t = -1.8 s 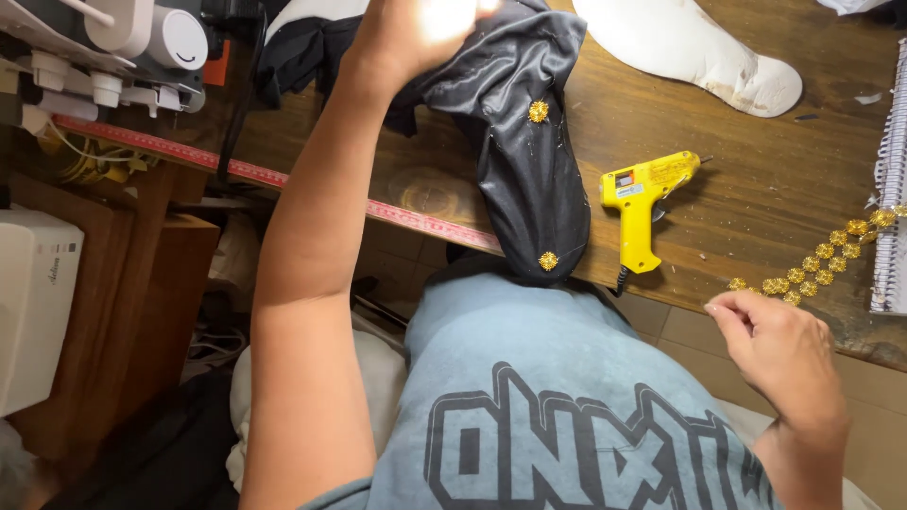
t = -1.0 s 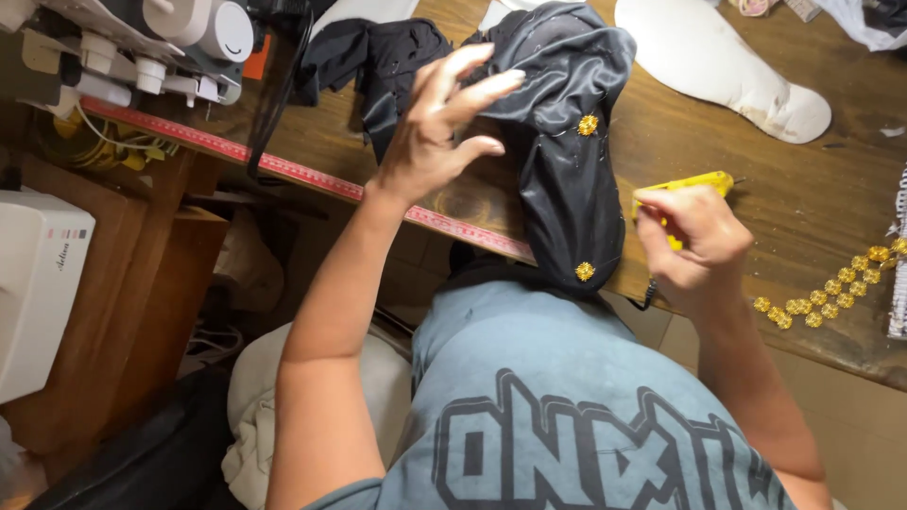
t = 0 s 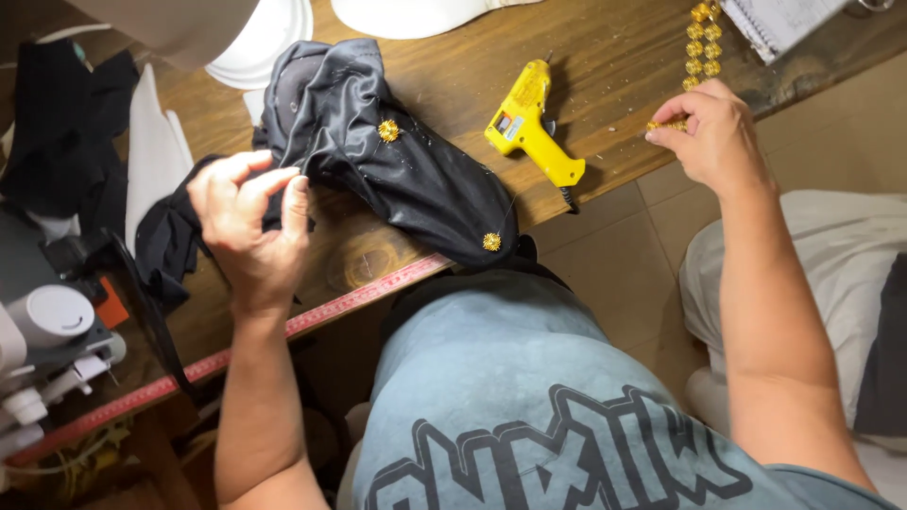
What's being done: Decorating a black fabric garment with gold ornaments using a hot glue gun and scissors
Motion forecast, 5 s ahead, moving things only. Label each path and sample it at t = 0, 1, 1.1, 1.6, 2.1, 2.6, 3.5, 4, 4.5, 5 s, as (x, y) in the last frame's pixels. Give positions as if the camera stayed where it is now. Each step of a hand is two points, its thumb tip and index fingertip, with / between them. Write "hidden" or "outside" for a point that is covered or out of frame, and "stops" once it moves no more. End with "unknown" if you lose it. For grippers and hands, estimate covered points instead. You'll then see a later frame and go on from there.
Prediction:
metal scissors: hidden outside outside outside outside (834, 34) (690, 173) (690, 169) (695, 123) (646, 60)
gold flower ornament: (655, 127) (674, 146) (674, 146) (664, 179) (687, 147) (658, 132) (649, 137) (649, 139) (682, 163) (442, 280)
strip of gold ornament trim: (703, 50) (714, 71) (713, 72) (717, 60) (701, 65) stops
left hand: (298, 175)/(291, 174) (645, 181)/(663, 146) (649, 178)/(663, 150) (656, 183)/(653, 178) (677, 156)/(681, 160) (654, 133)/(658, 123) (648, 138)/(620, 130) (647, 139)/(622, 131) (670, 166)/(668, 157) (451, 290)/(440, 276)
right hand: (651, 134)/(659, 123) (700, 156)/(699, 148) (711, 145)/(710, 142) (709, 130)/(714, 117) (869, 18)/outside (837, 107)/(841, 46) (688, 219)/(679, 194) (696, 213)/(681, 193) (682, 180)/(687, 135) (639, 119)/(634, 84)

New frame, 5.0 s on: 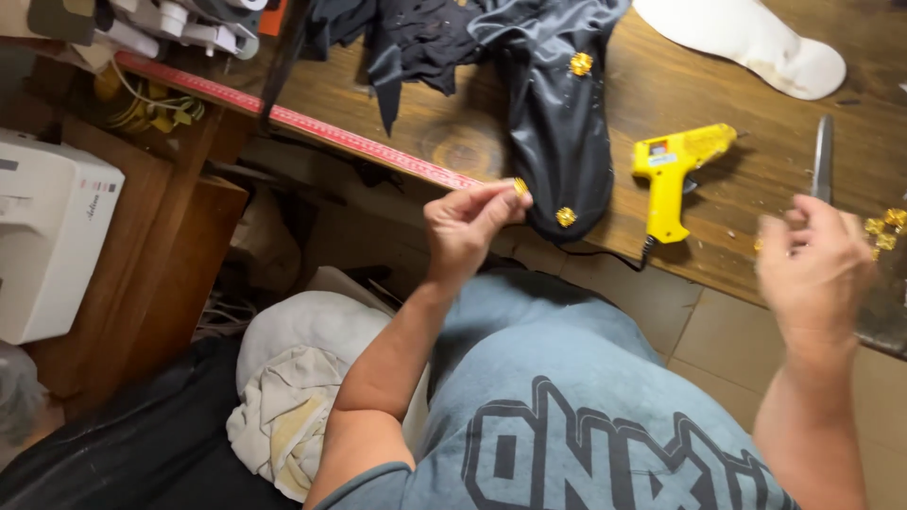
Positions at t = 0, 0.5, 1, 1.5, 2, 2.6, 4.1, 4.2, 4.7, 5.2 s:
yellow hot glue gun: (672, 163) (698, 163) (584, 115) (584, 112) (590, 113) (593, 112) (592, 119) (592, 117) (594, 120) (594, 111)
gold flower ornament: (520, 187) (516, 94) (513, 78) (513, 74) (503, 64) (504, 65) (531, 78) (528, 74) (514, 61) (511, 55)
left hand: (518, 200)/(519, 186) (508, 95)/(507, 89) (504, 84)/(508, 78) (502, 83)/(504, 77) (495, 77)/(494, 63) (492, 83)/(495, 68) (519, 83)/(520, 78) (517, 84)/(513, 77) (505, 67)/(505, 45) (506, 62)/(502, 44)
right hand: (769, 229)/(793, 200) (671, 207)/(717, 188) (551, 156)/(553, 148) (548, 145)/(549, 149) (554, 145)/(555, 148) (559, 144)/(559, 148) (554, 157)/(556, 155) (554, 157)/(557, 160) (555, 160)/(559, 164) (553, 152)/(557, 156)

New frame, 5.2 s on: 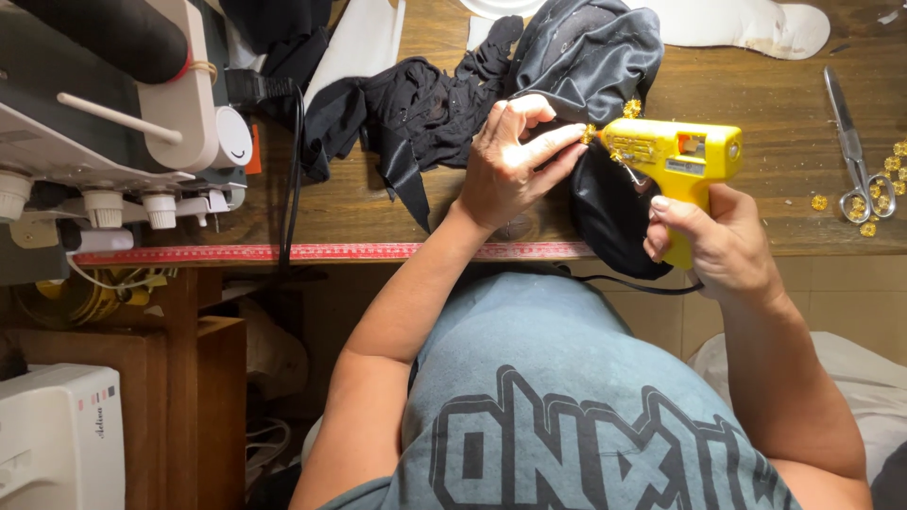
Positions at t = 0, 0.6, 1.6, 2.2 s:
yellow hot glue gun: (680, 156) (698, 163) (692, 145) (682, 150)
left hand: (579, 139)/(579, 127) (573, 134)/(579, 123) (576, 143)/(572, 112) (576, 141)/(574, 109)
right hand: (653, 208)/(653, 208) (668, 213)/(671, 215) (677, 192)/(652, 187) (660, 196)/(658, 204)

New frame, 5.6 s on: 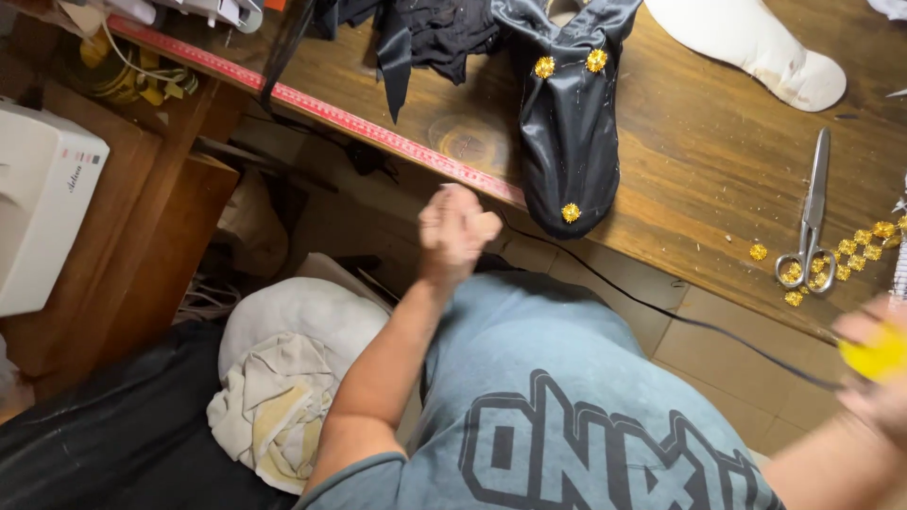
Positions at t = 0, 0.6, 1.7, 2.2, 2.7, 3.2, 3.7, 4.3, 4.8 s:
black satin-covered shoe: (570, 92) (570, 92) (570, 92) (553, 89) stops
yellow hot glue gun: (876, 351) (702, 165) (693, 164) stops
left hand: (455, 190)/(464, 220) (504, 189)/(491, 179) (340, 357)/(340, 359) (376, 202)/(372, 217) (479, 9)/outside (492, 6)/(503, 6) (547, 46)/(566, 17) outside outside
right hand: (836, 383)/(836, 341) (681, 206)/(761, 176) (606, 89)/(611, 84) (566, 46)/(553, 50) outside (647, 4)/outside (641, 2)/outside (626, 31)/(611, 16) (616, 26)/(598, 7)

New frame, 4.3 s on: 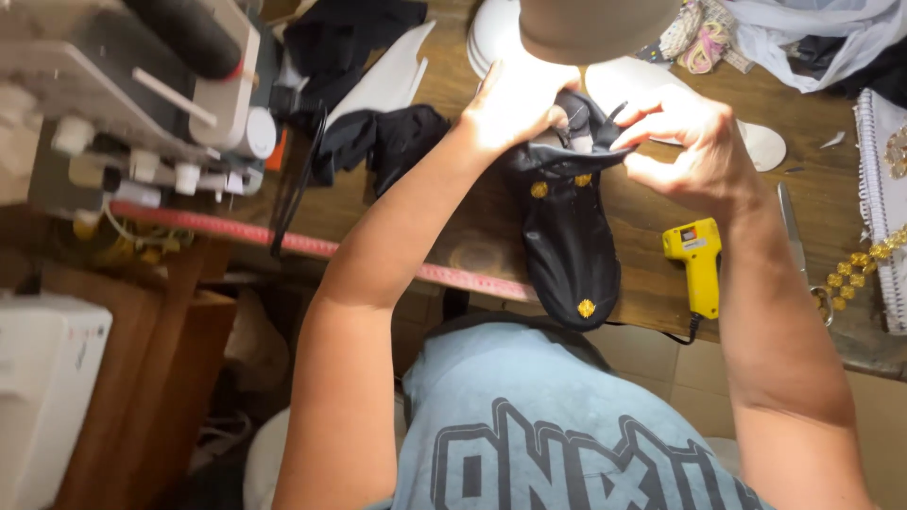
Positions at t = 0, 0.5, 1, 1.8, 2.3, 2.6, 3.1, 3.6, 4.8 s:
black satin-covered shoe: (564, 195) (558, 194) (550, 202) (542, 200) (541, 197) (527, 166) (520, 163) (548, 196) (554, 191)
left hand: (562, 121)/(538, 64) (530, 55)/(523, 67) (522, 83)/(496, 112) (489, 109)/(481, 96) (516, 82)/(496, 76) (490, 84)/(508, 75) (463, 117)/(455, 111) (527, 124)/(529, 96) (544, 259)/(507, 200)
right hand: (630, 155)/(616, 147) (621, 154)/(602, 142) (543, 188)/(536, 167) (549, 128)/(556, 144) (551, 110)/(563, 124) (507, 161)/(518, 160) (493, 166)/(492, 173) (698, 502)/(666, 509) (563, 311)/(587, 300)

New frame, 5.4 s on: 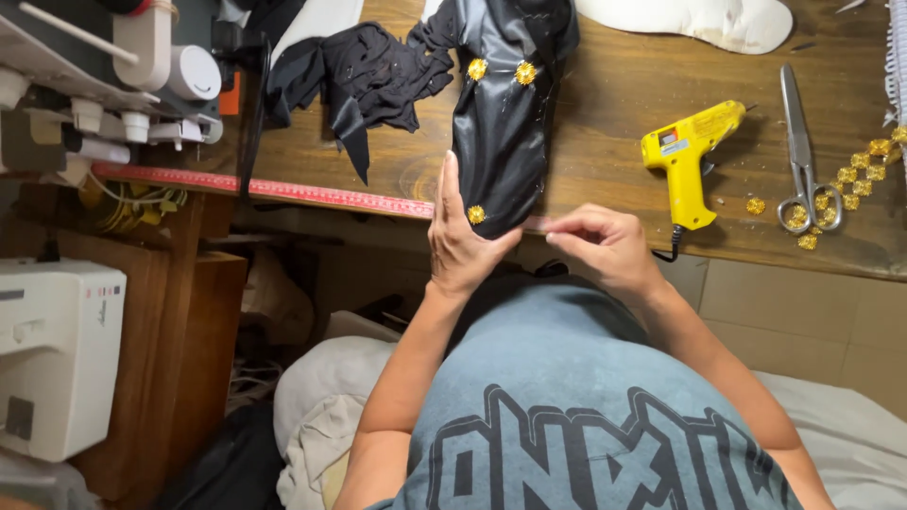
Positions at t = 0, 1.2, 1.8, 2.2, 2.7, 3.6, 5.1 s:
black satin-covered shoe: (506, 106) (480, 71) (481, 61) (472, 69) (464, 80) stops
metal scissors: (799, 156) (799, 156) (799, 156) (799, 156) (799, 156) outside (817, 325)
left hand: (521, 225)/(444, 155) (479, 190)/(435, 153) (466, 149)/(465, 146) (498, 188)/(476, 140) (566, 250)/(566, 258) (754, 284)/(767, 264) (812, 211)/(832, 173)
right hand: (552, 236)/(549, 221) (492, 166)/(487, 112) (494, 172)/(485, 131) (546, 182)/(555, 143) (807, 216)/(855, 199) outside (813, 374)/(816, 342)

